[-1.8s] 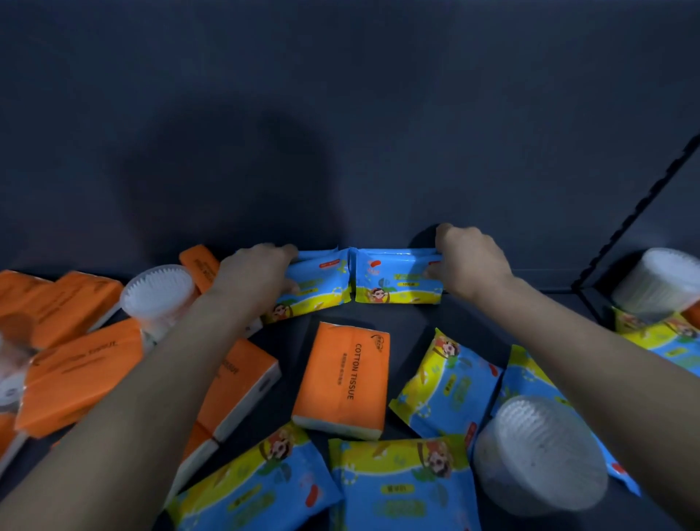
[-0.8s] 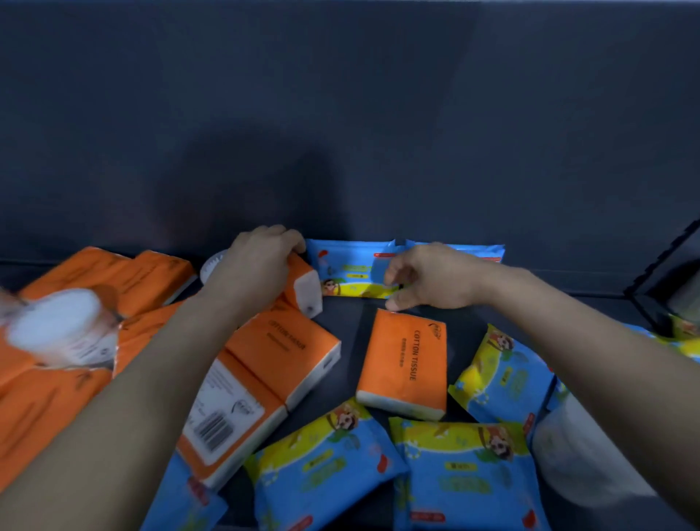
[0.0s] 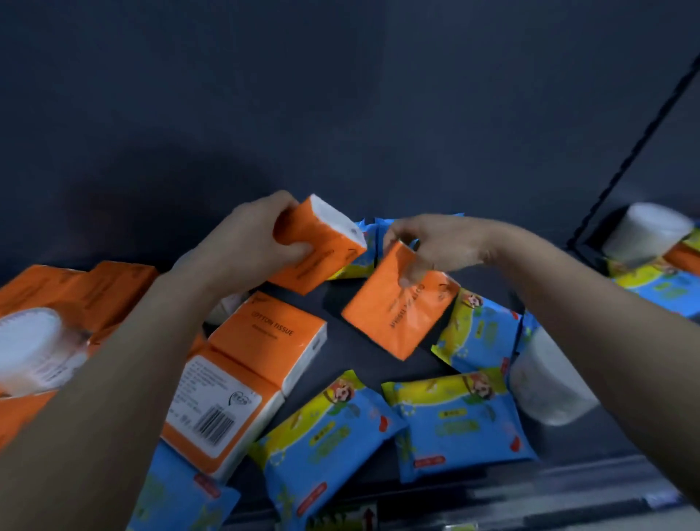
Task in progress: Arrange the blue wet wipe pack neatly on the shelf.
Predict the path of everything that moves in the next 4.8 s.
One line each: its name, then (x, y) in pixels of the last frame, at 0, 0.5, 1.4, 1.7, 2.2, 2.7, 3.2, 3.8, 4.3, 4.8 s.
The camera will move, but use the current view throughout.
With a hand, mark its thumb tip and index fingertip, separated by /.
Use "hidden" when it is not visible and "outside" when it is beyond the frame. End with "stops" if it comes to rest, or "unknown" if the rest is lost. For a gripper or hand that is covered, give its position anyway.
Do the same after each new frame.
orange tissue pack: (317, 244) (536, 202) outside outside outside outside outside outside outside outside
orange tissue pack: (400, 300) (626, 233) outside outside outside outside outside outside outside outside
left hand: (311, 246)/(307, 222) (555, 199)/(546, 151) outside outside outside outside outside outside outside outside
right hand: (402, 286)/(382, 260) (634, 228)/(623, 192) outside outside outside outside outside outside outside outside

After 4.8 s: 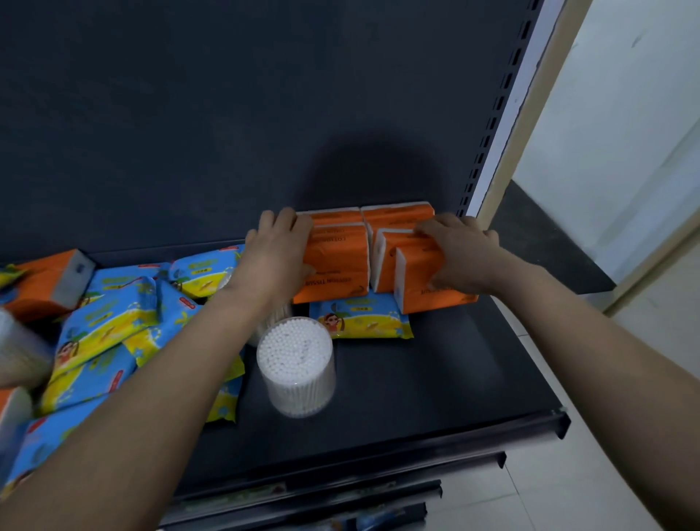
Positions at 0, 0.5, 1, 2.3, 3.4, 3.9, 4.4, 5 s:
orange tissue pack: (434, 276) (438, 277) (454, 282) (445, 271) (383, 308) (383, 308) hidden hidden
blue wet wipe pack: (361, 316) (361, 316) (369, 316) (348, 314) (167, 254) outside outside outside
blue wet wipe pack: (107, 321) (107, 321) (107, 321) (107, 321) (107, 321) (107, 321) (99, 323) outside
left hand: (312, 264)/(307, 226) (316, 266)/(316, 243) (343, 327)/(342, 295) (334, 313)/(323, 287) (151, 264)/(104, 248) outside outside outside
right hand: (425, 278)/(413, 218) (427, 275)/(414, 225) (430, 281)/(421, 230) (442, 254)/(429, 228) (279, 264)/(274, 237) (95, 318)/(119, 277) (97, 344)/(103, 280) outside

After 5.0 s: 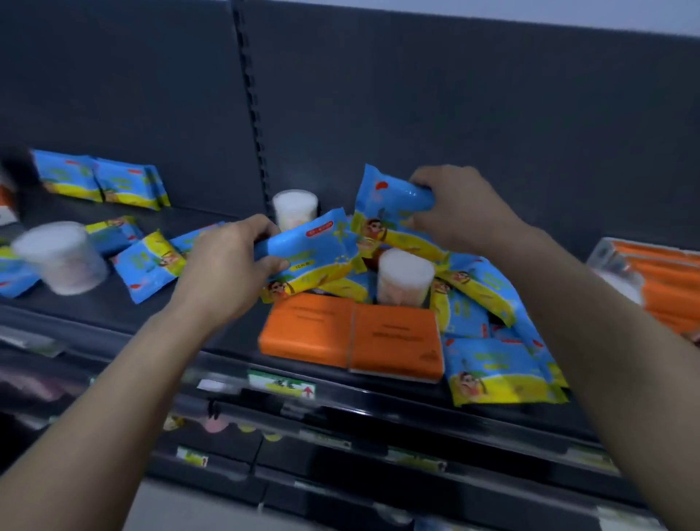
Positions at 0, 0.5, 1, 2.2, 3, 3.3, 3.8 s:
blue wet wipe pack: (308, 255) (61, 240) outside (29, 170) (29, 164) (2, 155) outside
blue wet wipe pack: (398, 217) (192, 193) (90, 170) (153, 204) (161, 207) (153, 205) (163, 188)
left hand: (288, 258)/(280, 244) (40, 257)/(25, 235) outside (42, 171)/(54, 158) (40, 165)/(49, 149) (27, 156)/(35, 147) outside
right hand: (411, 217)/(411, 199) (203, 184)/(187, 175) (75, 161)/(68, 145) (111, 178)/(112, 169) (114, 168)/(114, 163) (95, 174)/(97, 170) (27, 214)/(32, 205)

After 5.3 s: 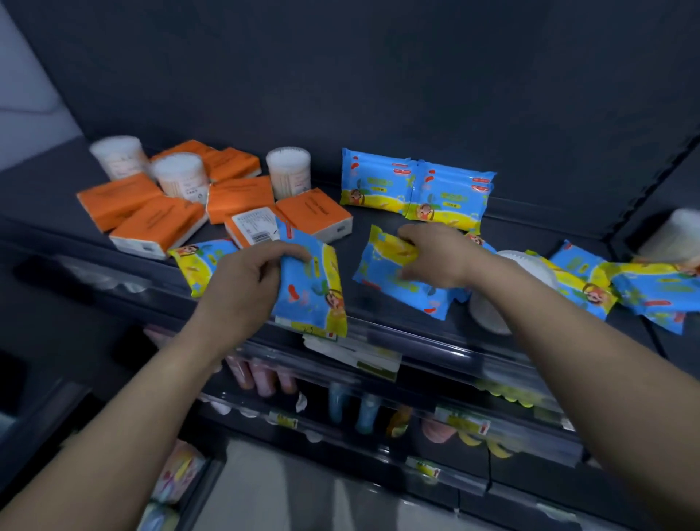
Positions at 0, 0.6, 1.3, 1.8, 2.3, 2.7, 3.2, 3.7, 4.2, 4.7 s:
blue wet wipe pack: (308, 285) (339, 218) (357, 166) (381, 164) (383, 191) (383, 193) (377, 185) stops
blue wet wipe pack: (402, 274) (424, 194) (445, 198) (446, 210) (448, 206) (447, 204) (452, 198) stops
blue wet wipe pack: (203, 263) (203, 263) (203, 263) (203, 263) (203, 263) (203, 263) (203, 263) (231, 274) (240, 286) (331, 239)
blue wet wipe pack: (477, 247) (477, 247) (477, 247) (477, 247) (477, 247) (477, 247) (477, 247) (477, 247) (477, 247) (460, 265)
left hand: (271, 257)/(308, 257) (324, 224)/(336, 209) (342, 170)/(353, 156) (364, 167)/(380, 145) (367, 182)/(385, 170) (371, 180)/(380, 159) (287, 181)/(292, 169) (204, 258)/(196, 226) (216, 277)/(206, 243) (318, 225)/(304, 199)
right hand: (398, 273)/(407, 254) (444, 197)/(452, 177) (465, 200)/(464, 181) (465, 199)/(467, 186) (474, 193)/(472, 185) (460, 179)/(455, 170) (363, 183)/(356, 173) (251, 223)/(244, 204) (300, 255)/(300, 236) (436, 242)/(427, 218)

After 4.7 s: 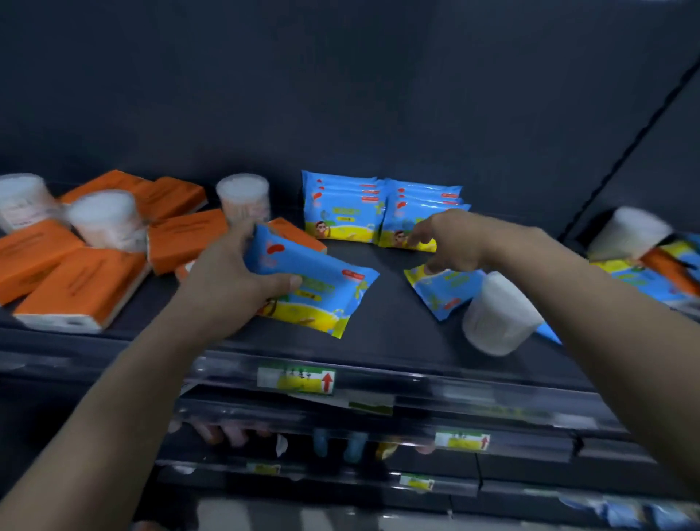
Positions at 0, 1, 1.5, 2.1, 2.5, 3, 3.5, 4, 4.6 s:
blue wet wipe pack: (312, 281) (352, 263) (355, 251) (356, 245) (358, 259) (352, 268) (359, 232) (353, 229) (357, 226)
blue wet wipe pack: (446, 288) (442, 270) (434, 247) (436, 263) (434, 272) (436, 277) (433, 235) stops
left hand: (303, 276)/(284, 248) (364, 256)/(349, 235) (352, 243)/(354, 224) (348, 239)/(342, 215) (350, 247)/(351, 227) (344, 255)/(341, 238) (347, 223)/(348, 202) (337, 218)/(335, 190) (336, 229)/(331, 191)
right hand: (424, 270)/(409, 243) (452, 266)/(475, 249) (433, 227)/(416, 198) (425, 237)/(411, 220) (418, 251)/(402, 224) (415, 263)/(400, 237) (415, 227)/(408, 190) (423, 220)/(409, 190) (407, 213)/(413, 182)

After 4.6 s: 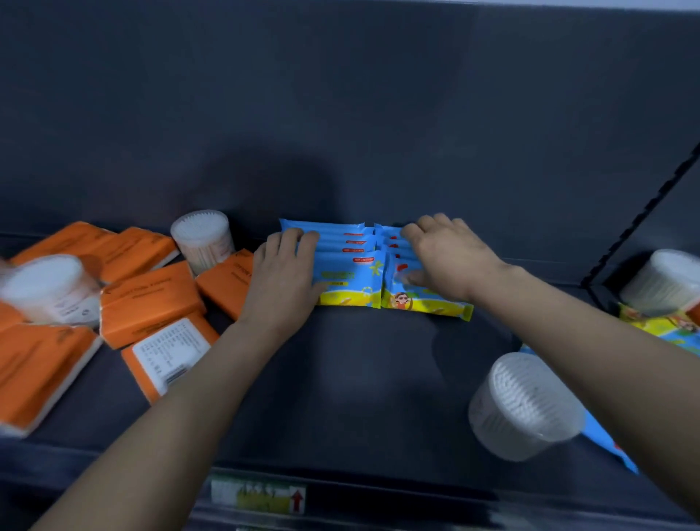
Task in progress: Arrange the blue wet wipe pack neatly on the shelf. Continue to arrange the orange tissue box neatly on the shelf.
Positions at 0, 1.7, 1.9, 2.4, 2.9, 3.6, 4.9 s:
blue wet wipe pack: (343, 279) (357, 301) (357, 301) (357, 301) hidden hidden hidden
orange tissue pack: (42, 372) (46, 382) (51, 373) (29, 370) (240, 364) outside outside
orange tissue pack: (172, 355) (210, 356) (228, 331) (239, 329) (412, 381) hidden outside
left hand: (316, 290)/(309, 245) (56, 377)/(20, 382) (63, 382)/(15, 358) (25, 372)/outside (251, 370)/(237, 320) outside outside
right hand: (398, 271)/(404, 232) (162, 399)/(193, 331) (183, 346)/(198, 302) (211, 330)/(208, 268) (406, 383)/(427, 346) unknown

